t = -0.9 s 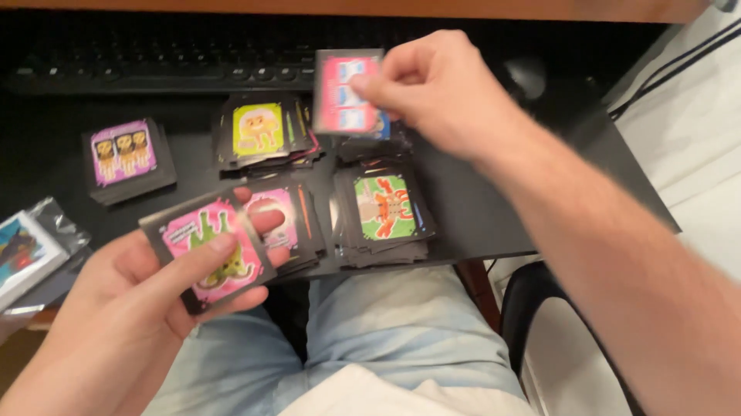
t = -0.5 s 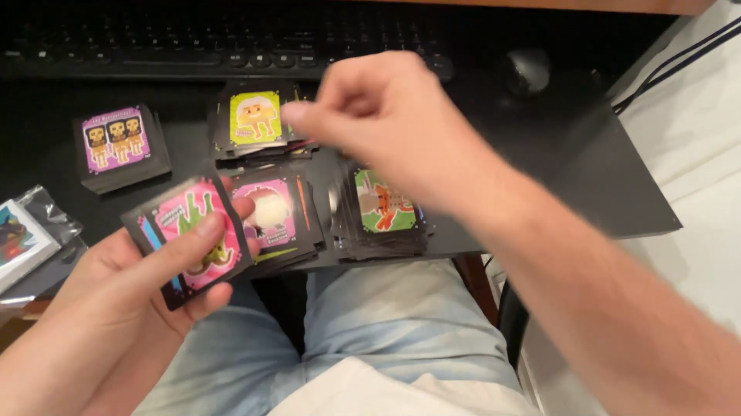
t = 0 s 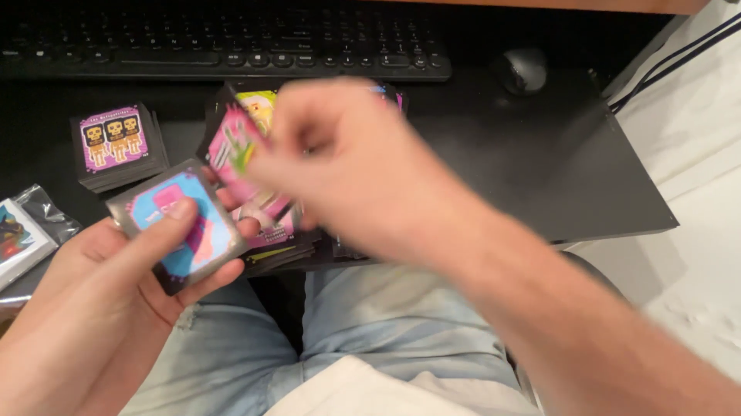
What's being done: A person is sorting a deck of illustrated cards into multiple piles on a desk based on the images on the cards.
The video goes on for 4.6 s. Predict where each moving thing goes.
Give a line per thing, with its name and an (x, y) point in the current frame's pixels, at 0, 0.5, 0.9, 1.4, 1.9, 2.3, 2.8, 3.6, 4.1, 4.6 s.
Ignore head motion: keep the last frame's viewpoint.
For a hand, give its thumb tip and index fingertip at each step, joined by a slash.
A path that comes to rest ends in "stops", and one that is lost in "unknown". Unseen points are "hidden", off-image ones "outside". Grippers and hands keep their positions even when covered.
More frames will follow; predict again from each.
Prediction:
small stack of illustrated cards: (179, 228) (169, 230) (179, 235) (145, 226) (166, 225) (159, 216) (140, 221) (169, 242) (189, 237) (165, 230)
pink card with blue-white figures: (352, 106) (363, 119) stops
pink card with green avocado creature: (241, 156) (365, 173) (368, 180) (371, 190) (374, 199) hidden hidden hidden hidden hidden
light blue card with pink block figure: (182, 225) (190, 221) (233, 218) (264, 211) stops
purple card with orange creature: hidden hidden (166, 232) (154, 224) (309, 161) (371, 181) stops
teal card with three red-hatted figures: hidden hidden hidden hidden (179, 220) (177, 208) (168, 196) (251, 176) (246, 142) (374, 68)
yellow card with red square creature: hidden hidden hidden hidden hidden (123, 223) (116, 226) (167, 238) (191, 233) (174, 225)
left hand: (185, 207)/(222, 212) (195, 218)/(215, 221) (227, 235)/(244, 207) (187, 211)/(203, 194) (195, 210)/(214, 222) (183, 203)/(202, 187) (176, 193)/(192, 197) (233, 229)/(240, 217) (208, 212)/(245, 209) (209, 217)/(223, 201)
right hand: (256, 171)/(298, 175) (361, 162)/(356, 139) (234, 191)/(277, 190) (266, 192)/(264, 163) (304, 146)/(322, 134) (358, 156)/(375, 140) (196, 243)/(248, 219) (262, 171)/(259, 173) (268, 149)/(292, 168) (390, 80)/(406, 87)

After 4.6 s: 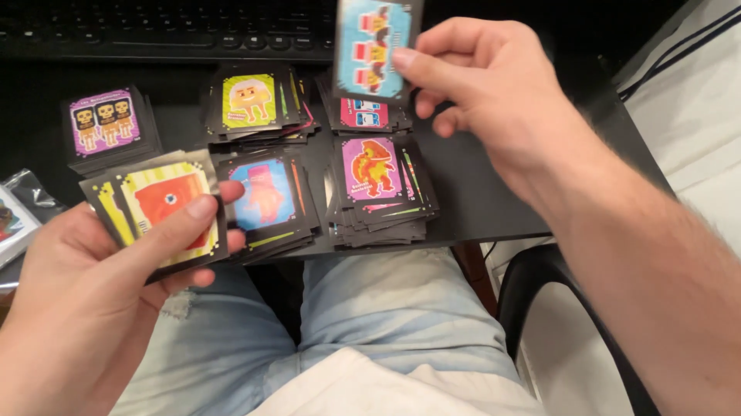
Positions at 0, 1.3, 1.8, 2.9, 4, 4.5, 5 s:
small stack of illustrated cards: (160, 215) (147, 197) (160, 195) (156, 197) hidden hidden hidden
teal card with three red-hatted figures: (376, 49) hidden (359, 96) hidden hidden hidden hidden
yellow card with red square creature: (170, 211) (291, 61) (383, 178) (385, 178) hidden hidden hidden
yellow card with purple figure: hidden (156, 195) (186, 185) (365, 98) stops
blue card with pink ballerina: hidden hidden (132, 208) (179, 189) hidden (374, 192) hidden
orange card with blue creature: hidden hidden hidden (121, 203) (206, 200) (364, 134) (367, 187)
left hand: (204, 203)/(220, 187) (166, 185)/(192, 159) (176, 190)/(199, 177) (179, 186)/(193, 186) (195, 182)/(216, 163) (187, 187)/(197, 158) unknown
right hand: (392, 61)/(409, 69) (295, 63)/(314, 64) (370, 161)/(373, 114) (364, 80)/(374, 47) (223, 174)/(254, 192) (381, 128)/(382, 75) (396, 197)/(378, 198)

